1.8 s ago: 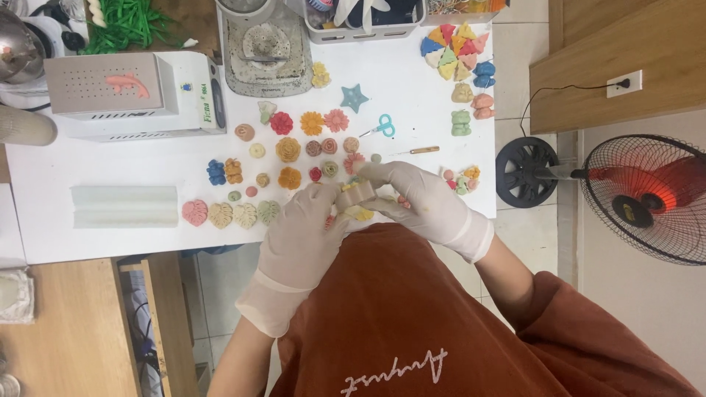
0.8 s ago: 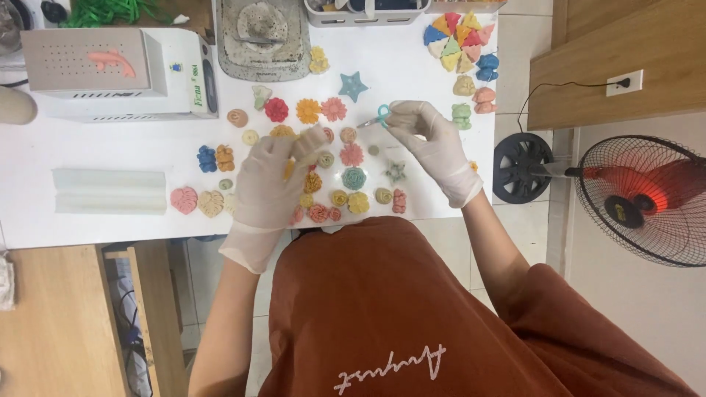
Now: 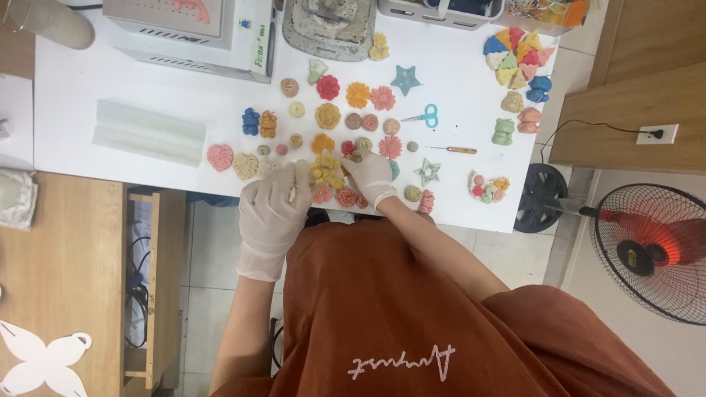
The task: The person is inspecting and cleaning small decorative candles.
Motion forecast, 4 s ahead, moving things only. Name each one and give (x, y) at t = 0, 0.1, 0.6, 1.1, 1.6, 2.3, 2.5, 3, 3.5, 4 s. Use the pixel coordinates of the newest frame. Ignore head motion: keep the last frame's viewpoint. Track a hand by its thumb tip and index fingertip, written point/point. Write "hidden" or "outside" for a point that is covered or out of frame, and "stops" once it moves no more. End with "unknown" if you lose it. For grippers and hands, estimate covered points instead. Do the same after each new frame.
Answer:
yellow flower candle: (325, 169) (322, 171) (267, 186) (162, 201) (116, 222) (102, 215) (106, 208) (114, 177) (217, 163) (351, 191)
translucent silicone mold: (323, 179) (320, 181) (263, 194) (164, 210) (122, 229) (106, 222) (109, 216) (117, 186) (221, 175) (351, 201)
left hand: (299, 180)/(303, 164) (294, 182)/(299, 167) (241, 198)/(241, 186) (166, 219)/(148, 215) (127, 243)/(96, 231) (117, 234)/(80, 223) (121, 226)/(87, 217) (126, 196)/(93, 181) (223, 188)/(205, 155) (333, 213)/(337, 187)
right hand: (341, 160)/(353, 156) (340, 160)/(352, 160) (337, 158)/(349, 160) (292, 142)/(298, 143) (65, 42)/(68, 36) (58, 13)/(59, 21) (54, 11)/(51, 22) (74, 107)/(78, 98) (231, 187)/(217, 157) (357, 213)/(367, 189)

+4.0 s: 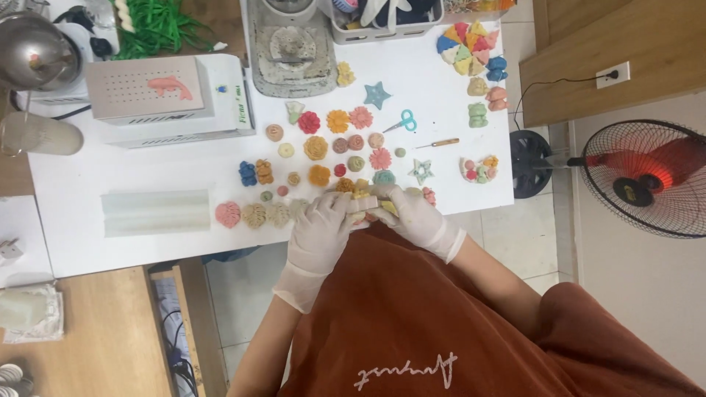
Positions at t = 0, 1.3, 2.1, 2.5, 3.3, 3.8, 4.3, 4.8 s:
translucent silicone mold: (363, 204) (389, 212) (390, 214) (391, 215) (389, 198) (416, 178) (455, 150) (434, 153)
left hand: (349, 220)/(347, 194) (386, 222)/(376, 220) (390, 225)/(378, 219) (389, 227)/(380, 218) (394, 201)/(381, 205) (400, 198)/(383, 199) (387, 174)/(403, 170) (393, 148)/(422, 137)
right hand: (371, 214)/(374, 189) (399, 217)/(401, 205) (399, 221)/(391, 205) (398, 221)/(391, 207) (397, 184)/(393, 184) (423, 152)/(417, 148) (440, 155)/(452, 137) (432, 165)/(428, 145)

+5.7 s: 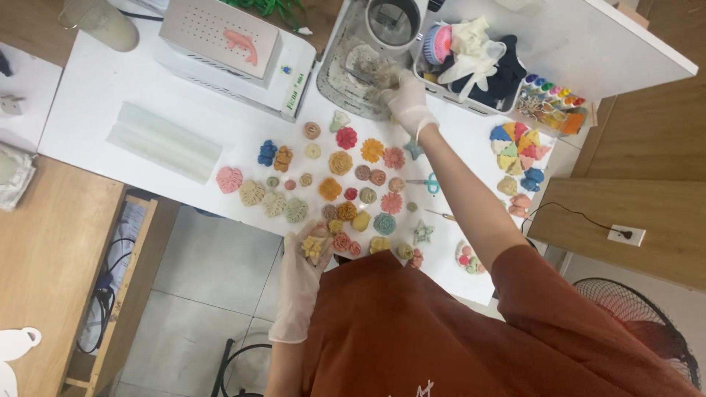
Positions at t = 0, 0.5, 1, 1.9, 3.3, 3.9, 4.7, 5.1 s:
yellow flower candle: (312, 247) (297, 210) (321, 202) (399, 245) (465, 300) (463, 301) (465, 300) (450, 297)
left hand: (288, 234)/(315, 224) (263, 206)/(294, 191) (292, 193)/(317, 181) (382, 226)/(395, 228) (462, 290)/(463, 287) (461, 291)/(462, 287) (466, 289)/(467, 287) (446, 285)/(450, 283)
right hand: (380, 93)/(373, 83) (378, 54)/(378, 47) (371, 43)/(376, 39) (389, 271)/(417, 244) (489, 298)/(515, 268) (480, 283)/(499, 251) (511, 260)/(508, 255) (504, 242)/(499, 242)

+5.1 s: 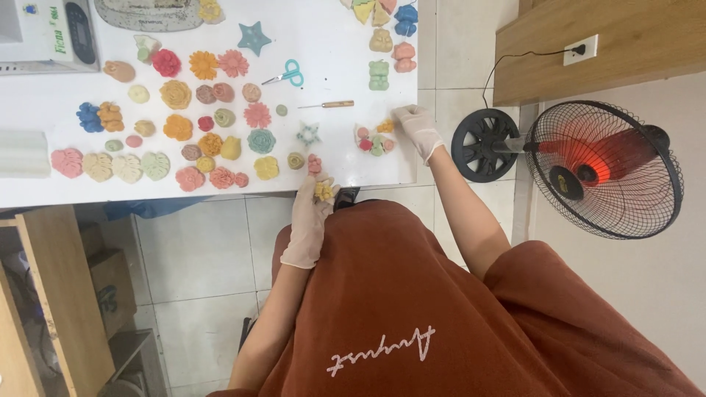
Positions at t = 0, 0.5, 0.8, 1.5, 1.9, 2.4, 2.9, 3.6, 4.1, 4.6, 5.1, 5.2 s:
yellow flower candle: (324, 191) (323, 193) (323, 193) (327, 195) (341, 181) (382, 146) (387, 108) (379, 114) stops
left hand: (309, 180)/(322, 176) (307, 182)/(322, 177) (310, 183)/(322, 180) (311, 187)/(325, 183) (319, 171)/(337, 166) (346, 173)/(351, 172) (328, 184)/(336, 182) (335, 185)/(343, 185) (340, 189)/(348, 187) stops
right hand: (395, 111)/(394, 115) (377, 114)/(381, 105) (371, 116)/(373, 104) (367, 108)/(371, 99) (359, 205)/(344, 161) (378, 167)/(376, 136) (386, 123)/(386, 100) (384, 125)/(379, 102) (396, 127)/(393, 110) (386, 123)/(379, 103) (372, 126)/(368, 124) (371, 127)/(369, 125)

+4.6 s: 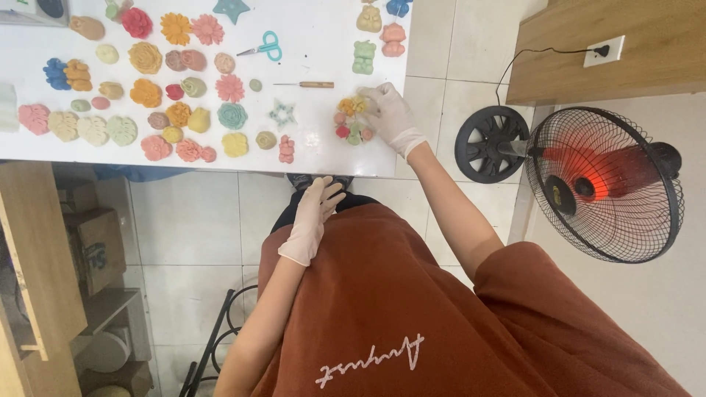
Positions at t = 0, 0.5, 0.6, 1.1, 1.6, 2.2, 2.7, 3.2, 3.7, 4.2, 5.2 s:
round candle topped with colorful flowers: (355, 120) (355, 120) (355, 120) (355, 120) (355, 120) (355, 120) (355, 120) (355, 120) (352, 115) (335, 109) (335, 109)
left hand: (318, 181)/(331, 179) (315, 182)/(329, 179) (315, 182)/(328, 180) (316, 181)/(329, 179) (310, 175)/(325, 175) (299, 170)/(314, 169) (294, 164)/(312, 163) (291, 159)/(309, 159) (289, 160)/(309, 160) (284, 170)/(301, 167) (82, 177)/(113, 170)
right hand: (366, 113)/(360, 91) (352, 115)/(348, 113) (352, 116)/(349, 113) (380, 99)/(383, 94) (358, 115)/(355, 109) (353, 112)/(350, 107) (358, 112)/(358, 106) (358, 113)/(363, 108) (364, 114)/(367, 107) (366, 117)/(365, 111) (122, 45)/outside

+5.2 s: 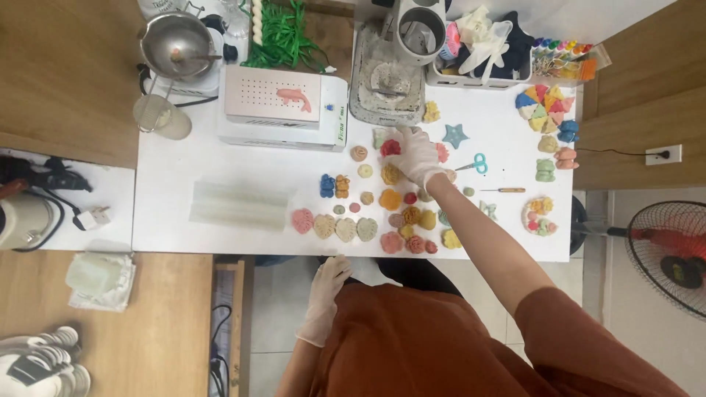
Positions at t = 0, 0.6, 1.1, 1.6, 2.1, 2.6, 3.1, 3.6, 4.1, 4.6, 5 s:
silicone mold with pale green candle: (381, 137) (389, 143) (431, 205) (442, 213) (459, 230) (463, 233) (460, 217) (464, 215) (468, 193) (475, 189) (465, 187)
left hand: (334, 266)/(346, 258) (353, 241)/(362, 236) (425, 193)/(423, 190) (441, 197)/(441, 205) (449, 214)/(447, 203) (460, 212)/(463, 213) (453, 199)/(457, 205) (449, 212)/(461, 191) (466, 187)/(456, 191) (472, 199)/(471, 179) (468, 202)/(459, 170)
right hand: (387, 160)/(399, 125) (377, 159)/(388, 127) (425, 227)/(438, 188) (458, 201)/(440, 193) (487, 214)/(453, 211) (489, 216)/(455, 217) (487, 205)/(461, 208) (491, 202)/(472, 213) (468, 205)/(480, 191) (482, 199)/(505, 181) (463, 212)/(473, 188)

